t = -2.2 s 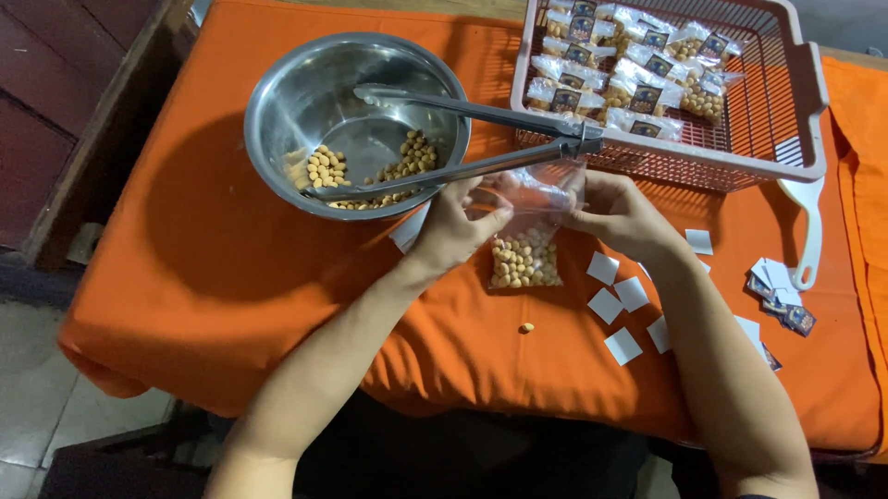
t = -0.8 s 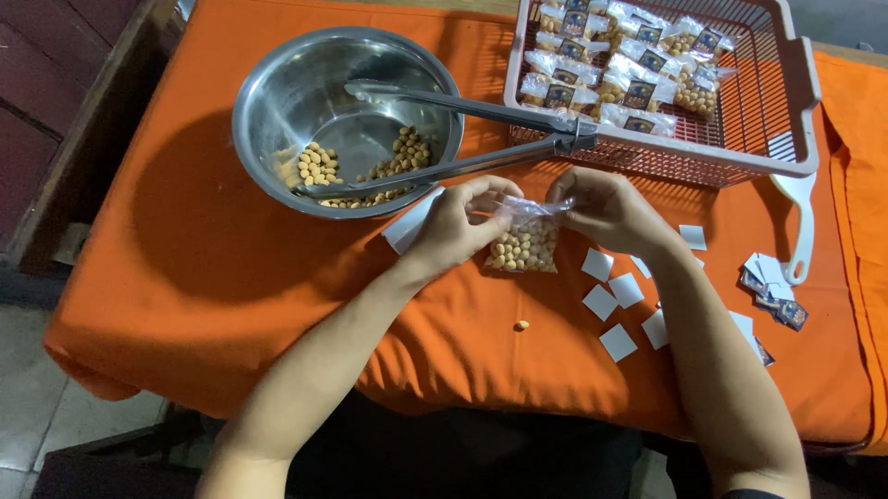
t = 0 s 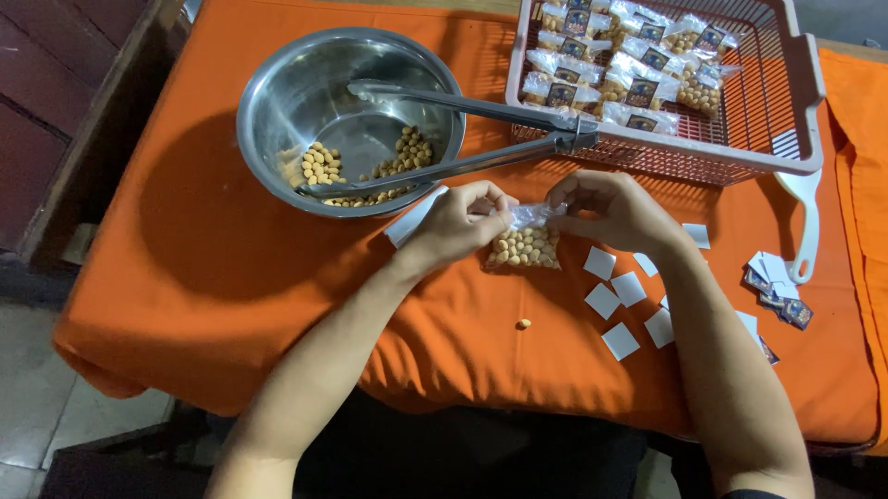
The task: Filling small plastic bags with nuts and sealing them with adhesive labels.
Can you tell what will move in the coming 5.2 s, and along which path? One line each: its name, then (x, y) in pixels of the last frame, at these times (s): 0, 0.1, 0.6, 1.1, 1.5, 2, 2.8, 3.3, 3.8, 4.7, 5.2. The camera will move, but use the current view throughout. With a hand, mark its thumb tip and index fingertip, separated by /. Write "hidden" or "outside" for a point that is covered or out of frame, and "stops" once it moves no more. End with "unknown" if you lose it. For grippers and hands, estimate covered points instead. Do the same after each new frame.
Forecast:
small clear plastic bag of nuts: (526, 238) (524, 239) (532, 249) stops
dark printed square adhesive label: (798, 315) (798, 315) (798, 315) (798, 315) (798, 315) (798, 315) (798, 315) (798, 315) (798, 315) (801, 321) (680, 345)
left hand: (509, 216)/(506, 212) (504, 219)/(499, 206) (517, 230)/(536, 214) (518, 232)/(530, 227) (517, 232)/(526, 228) stops
right hand: (553, 226)/(549, 205) (551, 229)/(546, 205) (547, 237)/(550, 225) (813, 314)/(814, 308) (800, 325)/(812, 304) (796, 331)/(809, 312) (769, 367)/(777, 356) (776, 370)/(777, 361) (805, 336)/(828, 326) (795, 334)/(827, 310) (665, 361)/(699, 325)

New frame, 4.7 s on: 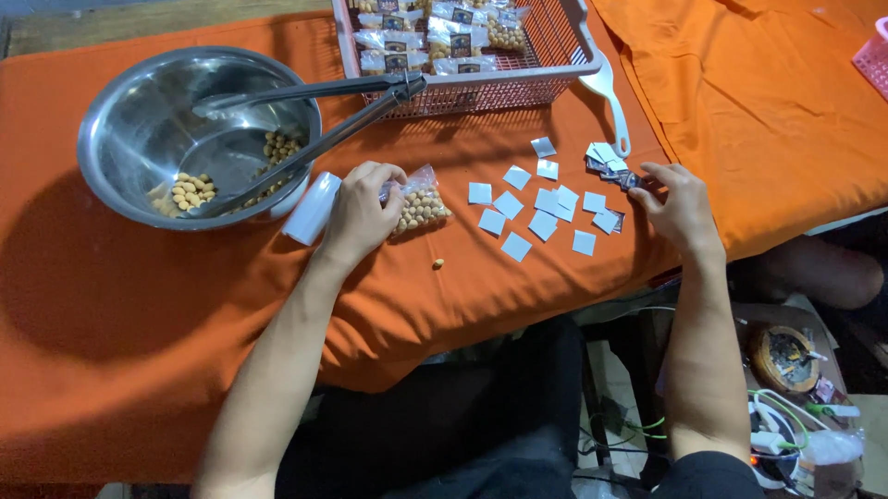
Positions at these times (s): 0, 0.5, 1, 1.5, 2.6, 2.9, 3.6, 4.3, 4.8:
small clear plastic bag of nuts: (418, 202) (417, 202) (416, 203) (415, 202) (416, 202) (417, 203) (416, 203) (410, 216) (406, 217)
dark printed square adhesive label: (631, 182) (548, 223) (502, 236) (497, 236) (496, 239) (502, 241) (509, 250) (416, 205) (413, 207)
left hand: (398, 189)/(405, 184) (397, 188)/(403, 184) (396, 188)/(402, 184) (395, 189)/(402, 184) (396, 189)/(401, 185) (395, 190)/(402, 185) (396, 188)/(402, 184) (402, 209)/(405, 174) (400, 211)/(408, 178)
right hand: (631, 192)/(642, 166) (544, 240)/(553, 200) (503, 245)/(501, 220) (500, 244)/(495, 223) (501, 247)/(498, 231) (500, 248)/(501, 243) (501, 262)/(490, 243) (415, 205)/(433, 160) (409, 208)/(433, 162)

